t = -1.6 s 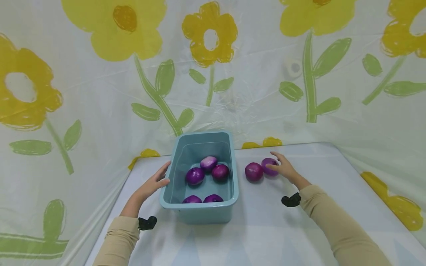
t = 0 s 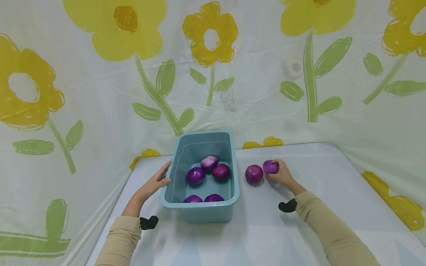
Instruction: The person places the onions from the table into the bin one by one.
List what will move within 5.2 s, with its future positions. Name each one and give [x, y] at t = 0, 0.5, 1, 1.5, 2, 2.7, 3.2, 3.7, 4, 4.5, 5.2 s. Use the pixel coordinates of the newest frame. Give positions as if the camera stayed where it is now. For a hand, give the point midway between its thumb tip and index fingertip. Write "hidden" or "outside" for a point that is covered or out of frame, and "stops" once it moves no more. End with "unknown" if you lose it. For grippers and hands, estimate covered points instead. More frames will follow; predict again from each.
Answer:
light purple onion: [271, 167] [272, 159] [270, 146] [258, 135] [239, 130] [213, 141] [206, 189] stops
right hand: [270, 169] [271, 160] [268, 147] [257, 136] [237, 130] [211, 141] [208, 145] [223, 137] [238, 138] [251, 154] [252, 169]

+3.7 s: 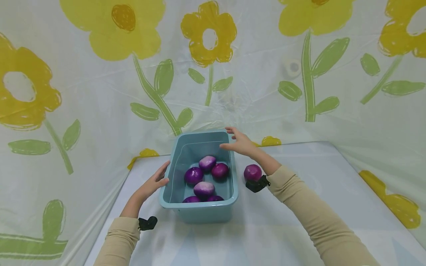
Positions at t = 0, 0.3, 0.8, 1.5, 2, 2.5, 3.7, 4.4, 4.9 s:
dark red onion: [252, 174] [252, 174] [252, 174] [253, 173] [252, 173] [253, 172] [254, 144] [235, 131] [220, 135]
right hand: [222, 137] [236, 137] [249, 153] [250, 168] [251, 172] [252, 171] [253, 143] [234, 129] [217, 133]

